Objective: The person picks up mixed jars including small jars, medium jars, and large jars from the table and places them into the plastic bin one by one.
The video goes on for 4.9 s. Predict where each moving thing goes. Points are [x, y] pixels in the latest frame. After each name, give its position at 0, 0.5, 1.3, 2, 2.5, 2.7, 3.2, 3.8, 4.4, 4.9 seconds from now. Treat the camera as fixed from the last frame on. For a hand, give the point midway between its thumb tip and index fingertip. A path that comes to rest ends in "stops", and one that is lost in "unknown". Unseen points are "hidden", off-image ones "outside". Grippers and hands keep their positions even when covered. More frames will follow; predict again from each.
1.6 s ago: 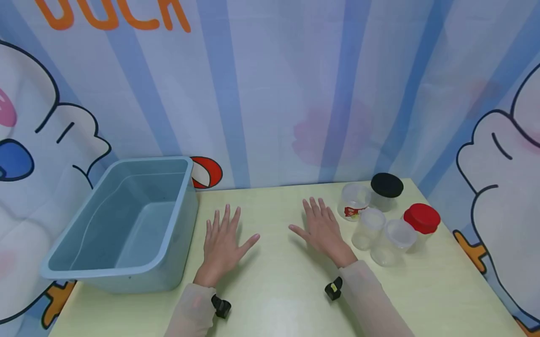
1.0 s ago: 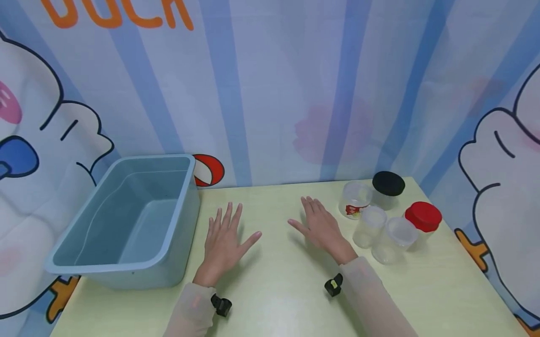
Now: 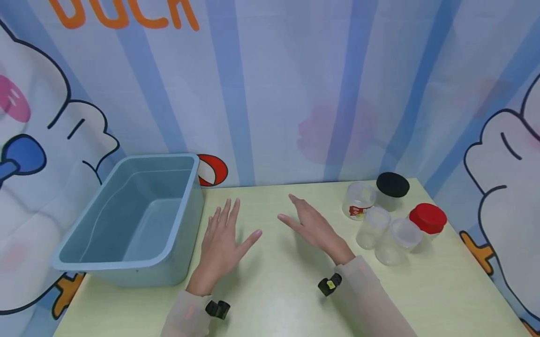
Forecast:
left hand: [250, 212] [247, 208] [238, 202] [217, 201] [202, 199] [196, 199] [178, 198] [160, 195] [128, 193] [110, 194]
right hand: [283, 202] [276, 200] [264, 200] [249, 201] [241, 200] [238, 201] [228, 203] [217, 206] [208, 209] [203, 210]

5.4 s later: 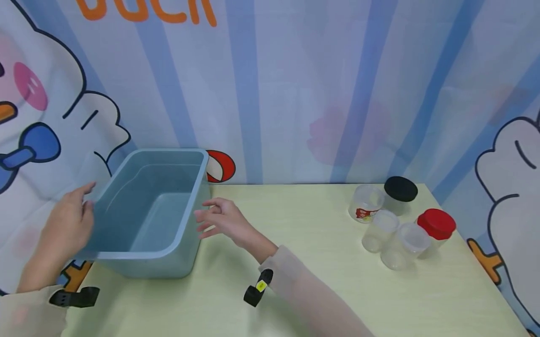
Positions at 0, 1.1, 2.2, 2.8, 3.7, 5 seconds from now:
light blue plastic bin: [148, 213] [146, 212] [149, 212] [152, 213] [155, 212] [161, 213]
left hand: [106, 188] [99, 199] [99, 203] [102, 204] [106, 204] [110, 206]
right hand: [204, 205] [195, 207] [194, 209] [195, 209] [200, 209] [206, 210]

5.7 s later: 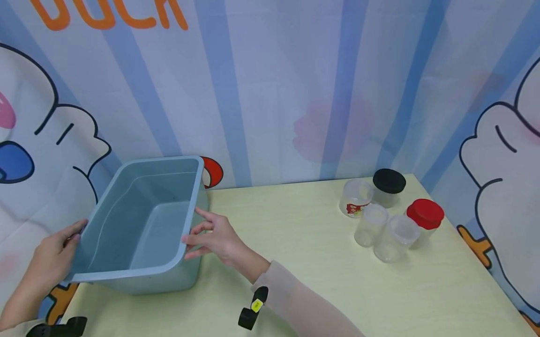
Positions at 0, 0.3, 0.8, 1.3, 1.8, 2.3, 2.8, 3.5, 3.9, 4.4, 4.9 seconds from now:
light blue plastic bin: [145, 225] [146, 225] [147, 224] [150, 225] [152, 225] [154, 225] [157, 225] [159, 225] [161, 224] [165, 224] [168, 224]
left hand: [95, 220] [96, 221] [98, 221] [100, 221] [101, 221] [105, 222] [108, 222] [110, 223] [112, 223] [116, 222] [119, 222]
right hand: [194, 218] [195, 218] [197, 218] [198, 220] [200, 222] [203, 222] [206, 221] [208, 222] [210, 221] [215, 221] [219, 222]

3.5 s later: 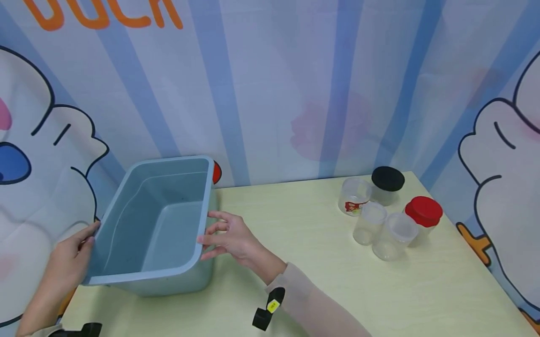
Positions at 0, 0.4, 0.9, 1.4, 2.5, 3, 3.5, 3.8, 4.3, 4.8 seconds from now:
light blue plastic bin: [157, 225] [159, 224] [162, 224] [166, 224] [172, 223] [176, 224] [180, 223] [183, 223] [188, 223] [192, 224]
left hand: [108, 223] [110, 223] [114, 222] [117, 222] [124, 221] [128, 222] [133, 223] [137, 223] [141, 223] [144, 224]
right hand: [206, 221] [208, 221] [213, 221] [216, 221] [223, 222] [227, 222] [233, 222] [236, 222] [240, 222] [244, 222]

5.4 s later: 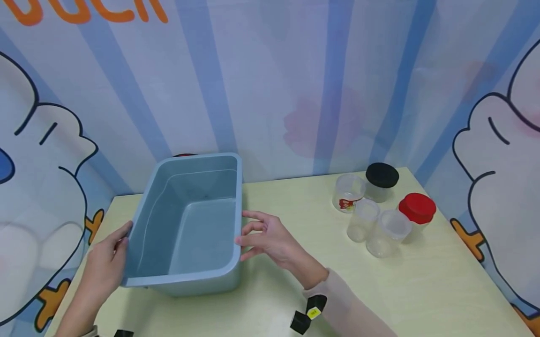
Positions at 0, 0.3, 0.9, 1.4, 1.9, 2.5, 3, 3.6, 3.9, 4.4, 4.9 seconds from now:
light blue plastic bin: [187, 223] [190, 223] [194, 222] [198, 222] [202, 222] [210, 221] [215, 221] [220, 220] [222, 220] [227, 220] [231, 220]
left hand: [138, 225] [140, 225] [145, 225] [149, 224] [152, 225] [160, 224] [164, 224] [169, 222] [171, 222] [176, 221] [178, 221]
right hand: [239, 222] [242, 221] [246, 221] [251, 221] [253, 221] [261, 220] [265, 221] [270, 221] [272, 220] [276, 220] [280, 220]

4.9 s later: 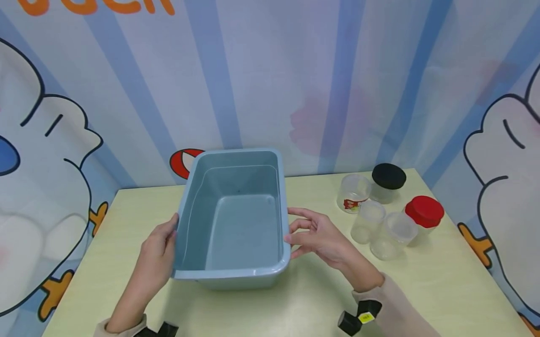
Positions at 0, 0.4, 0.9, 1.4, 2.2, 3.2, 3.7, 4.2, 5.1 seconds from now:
light blue plastic bin: [234, 218] [236, 218] [239, 218] [242, 219] [246, 218] [257, 219] [261, 220] [264, 220] [269, 222]
left hand: [181, 218] [184, 218] [186, 218] [189, 217] [194, 218] [204, 219] [208, 220] [210, 221] [215, 222]
right hand: [283, 219] [286, 219] [289, 219] [292, 219] [296, 220] [307, 221] [311, 221] [314, 221] [319, 221]

